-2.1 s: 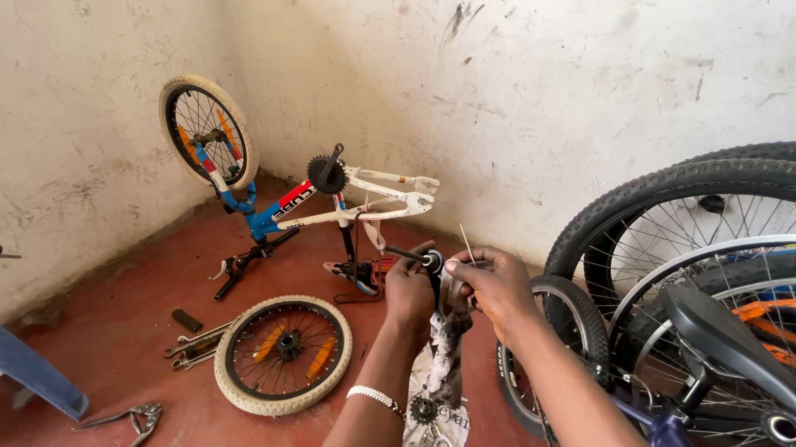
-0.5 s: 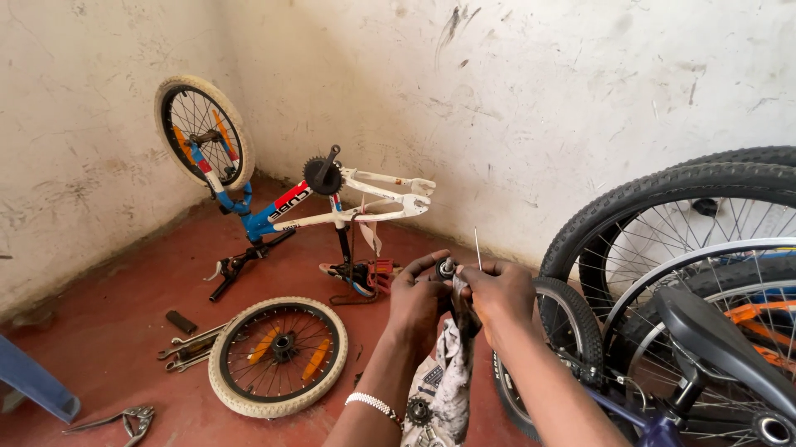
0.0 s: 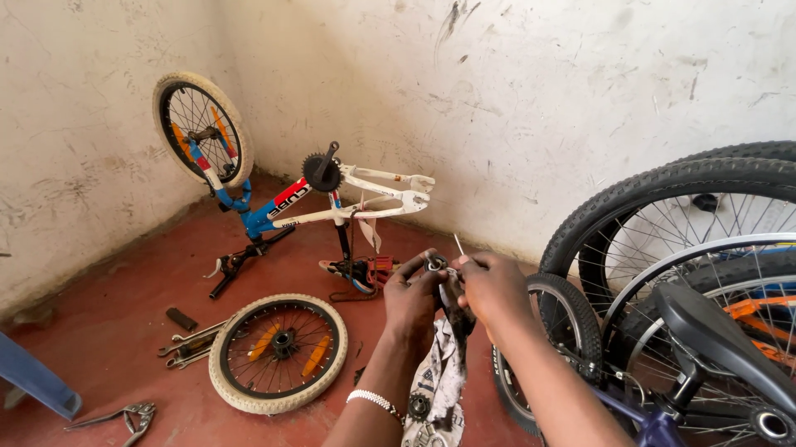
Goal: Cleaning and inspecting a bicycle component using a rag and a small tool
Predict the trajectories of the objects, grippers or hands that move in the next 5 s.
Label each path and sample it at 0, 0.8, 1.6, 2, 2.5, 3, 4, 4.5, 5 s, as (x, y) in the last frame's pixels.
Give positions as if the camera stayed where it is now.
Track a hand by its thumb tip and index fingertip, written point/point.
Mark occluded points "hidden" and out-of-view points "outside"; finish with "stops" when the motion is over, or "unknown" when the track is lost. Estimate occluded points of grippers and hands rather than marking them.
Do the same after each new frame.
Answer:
metal hub axle with black brake arm: (435, 266) (424, 270) (422, 275) (422, 280) (418, 286) (423, 289) (435, 289) (423, 296) (430, 296)
grease-stained white rag: (453, 325) (445, 343) (437, 347) (440, 362) (426, 359) (430, 364) (427, 354) stops
small red-handled screwdriver: (463, 253) (451, 283) (440, 292) (435, 296) (438, 296) (440, 298) (448, 291) stops
left hand: (446, 272)/(431, 251) (408, 262)/(423, 246) (401, 262)/(415, 255) (398, 266)/(417, 262) (397, 268)/(419, 263) (405, 268)/(425, 266) (427, 246)/(445, 287) (428, 272)/(426, 283) (440, 281)/(431, 287)
right hand: (461, 261)/(452, 267) (451, 291)/(442, 283) (433, 287)/(433, 292) (438, 291)/(436, 292) (443, 297)/(439, 303) (441, 299)/(439, 306) (451, 297)/(453, 303) (452, 301)/(453, 296) (453, 298)/(452, 289)

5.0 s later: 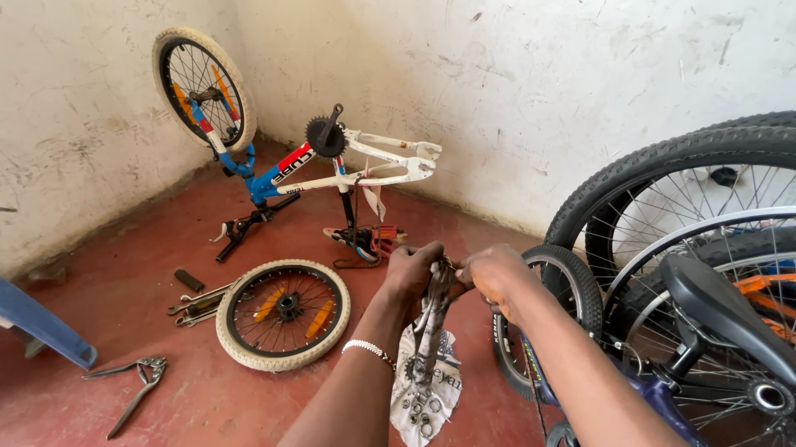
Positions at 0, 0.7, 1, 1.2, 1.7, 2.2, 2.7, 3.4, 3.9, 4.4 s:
metal hub axle with black brake arm: (438, 268) (440, 264) (446, 266) (446, 259) (438, 232) (430, 229) (407, 254) (437, 252) (444, 253) (422, 248)
grease-stained white rag: (432, 320) (425, 337) (424, 329) (430, 320) (436, 290) (425, 297) (420, 317) (414, 341) (428, 334) (443, 303)
small red-handled screwdriver: (456, 264) (459, 268) (466, 267) (471, 267) (486, 266) (473, 270) hidden hidden hidden hidden
left hand: (448, 254)/(440, 260) (440, 256)/(439, 268) (442, 242)/(437, 262) (440, 263)/(451, 258) (439, 241)/(431, 229) (397, 207)/(415, 213) (368, 232)/(392, 236) (451, 239)/(447, 254) (449, 232)/(452, 246) (409, 233)/(427, 220)
right hand: (461, 271)/(461, 262) (470, 277)/(459, 279) (466, 280)/(453, 272) (477, 270)/(473, 265) (464, 242)/(465, 238) (453, 243)/(460, 243) (436, 266)/(431, 259) (453, 281)/(451, 286) (449, 273)/(453, 266) (470, 243)/(472, 240)

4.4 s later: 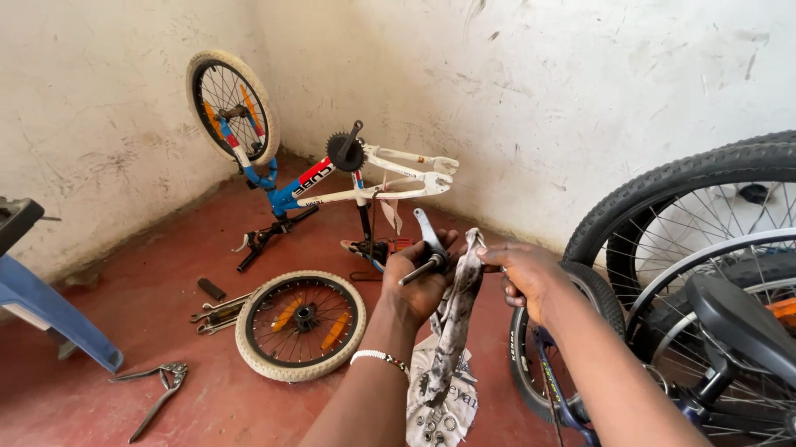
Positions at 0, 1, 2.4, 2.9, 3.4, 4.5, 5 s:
metal hub axle with black brake arm: (434, 257) (444, 255) (442, 250) (457, 264) (479, 282) (446, 270) (442, 263)
grease-stained white rag: (455, 313) (468, 306) (469, 312) (474, 291) (492, 318) (467, 272) (494, 274)
small red-handled screwdriver: hidden (484, 249) hidden (502, 251) hidden hidden hidden
left hand: (421, 242)/(440, 229) (430, 244)/(446, 238) (433, 226)/(451, 227) (451, 214)/(472, 251) (493, 256)/(494, 266) (445, 234)/(453, 255) (422, 234)/(441, 234)
right hand: (483, 253)/(485, 250) (468, 256)/(479, 247) (496, 283)/(491, 292) (472, 253)/(489, 244) (512, 244)/(508, 269) (504, 228)/(496, 272) (517, 216)/(508, 240)

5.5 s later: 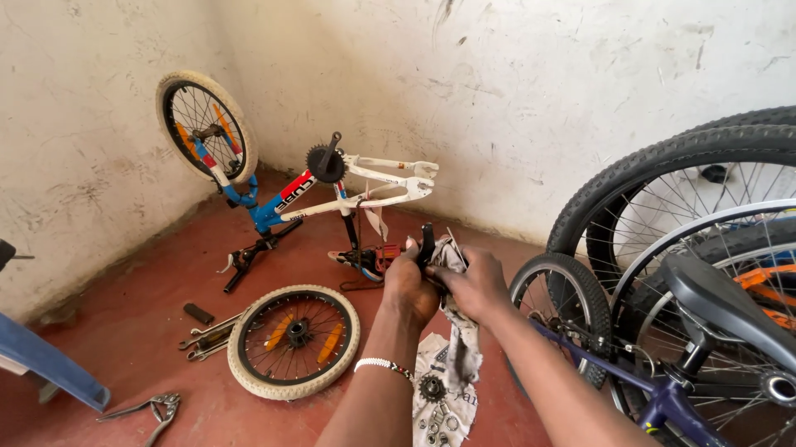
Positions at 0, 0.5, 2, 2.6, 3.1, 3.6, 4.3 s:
metal hub axle with black brake arm: (425, 253) (423, 255) (417, 256) (418, 256) (423, 266) (424, 248) (452, 247)
grease-stained white rag: (459, 308) (453, 301) (449, 274) (446, 264) (448, 280) (442, 311) (463, 299)
small red-handled screwdriver: (458, 248) (475, 235) (493, 257) (468, 231) (475, 237) (463, 258) hidden
left hand: (409, 237)/(424, 242) (419, 238)/(430, 233) (392, 232)/(417, 231) (368, 218)/(421, 214) (376, 226)/(421, 228) (393, 210)/(417, 219) (454, 254)/(445, 253)
right hand: (428, 272)/(441, 269) (457, 228)/(452, 248) (470, 243)/(469, 250) (441, 228)/(444, 242) (432, 244)/(446, 244) (427, 255)/(441, 271) (458, 232)/(480, 254)

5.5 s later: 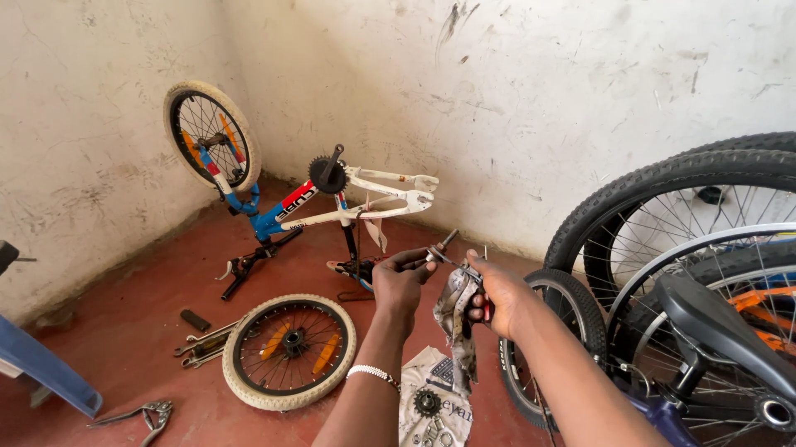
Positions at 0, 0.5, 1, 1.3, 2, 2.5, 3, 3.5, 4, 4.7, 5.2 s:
metal hub axle with black brake arm: (434, 255) (420, 250) (448, 259) (448, 264) (424, 245) (423, 259) (423, 268) (422, 242) (414, 248) (419, 252) (426, 246)
grease-stained white rag: (458, 313) (456, 305) (463, 288) (464, 298) (443, 308) (446, 303) (442, 348) (432, 314) (455, 309) (440, 324) (439, 322)
small red-handled screwdriver: (486, 279) (487, 281) (492, 255) (494, 251) (459, 252) (446, 266) (455, 264) (470, 259) (470, 262) (467, 255) (465, 270)
left hand: (436, 263)/(430, 252) (421, 260)/(415, 255) (443, 265)/(443, 264) (445, 268)/(448, 271) (430, 242)/(426, 251) (406, 241)/(407, 251) (410, 245)/(424, 248) (387, 228)/(402, 227) (393, 232)/(396, 232) (394, 238)/(401, 244) (394, 242)/(407, 240)
right hand: (469, 251)/(473, 274) (482, 248)/(482, 268) (463, 249)/(471, 251) (469, 249)/(477, 255) (435, 266)/(432, 272) (444, 279)/(446, 280) (445, 276)/(447, 296) (441, 260)/(442, 271) (434, 260)/(432, 269) (452, 262)/(451, 281) (441, 266)/(434, 278)

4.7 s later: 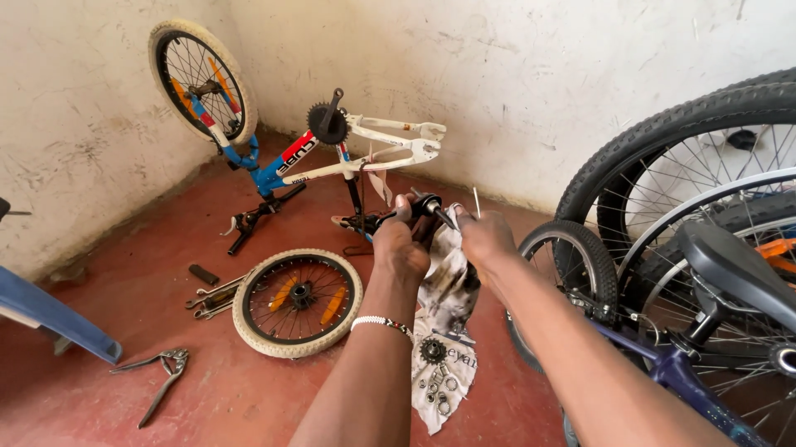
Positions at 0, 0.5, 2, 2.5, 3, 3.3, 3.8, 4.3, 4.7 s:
metal hub axle with black brake arm: (428, 206) (435, 200) (437, 206) (426, 193) (437, 202) (431, 211) (438, 207) (401, 221) (403, 216)
grease-stained white rag: (449, 279) (448, 277) (452, 288) (472, 252) (456, 275) (454, 286) (449, 300) (470, 243) (473, 243)
small red-handled screwdriver: (478, 209) (476, 224) (494, 231) (493, 211) (456, 224) (448, 235) (484, 222) (528, 209) (524, 213)
left hand: (401, 191)/(408, 197) (402, 196)/(415, 194) (402, 194)/(413, 190) (407, 179)/(403, 190) (431, 165)/(390, 189) (426, 178)/(426, 190) (425, 175)/(430, 181) (393, 202)/(388, 206) (373, 202)/(392, 209)
right hand: (462, 216)/(460, 236) (451, 219)/(443, 232) (465, 235)/(456, 259) (439, 215)/(456, 207) (468, 240)/(469, 245) (458, 238)/(463, 245) (480, 234)/(456, 249) (518, 166)/(508, 196) (504, 189)/(510, 201)

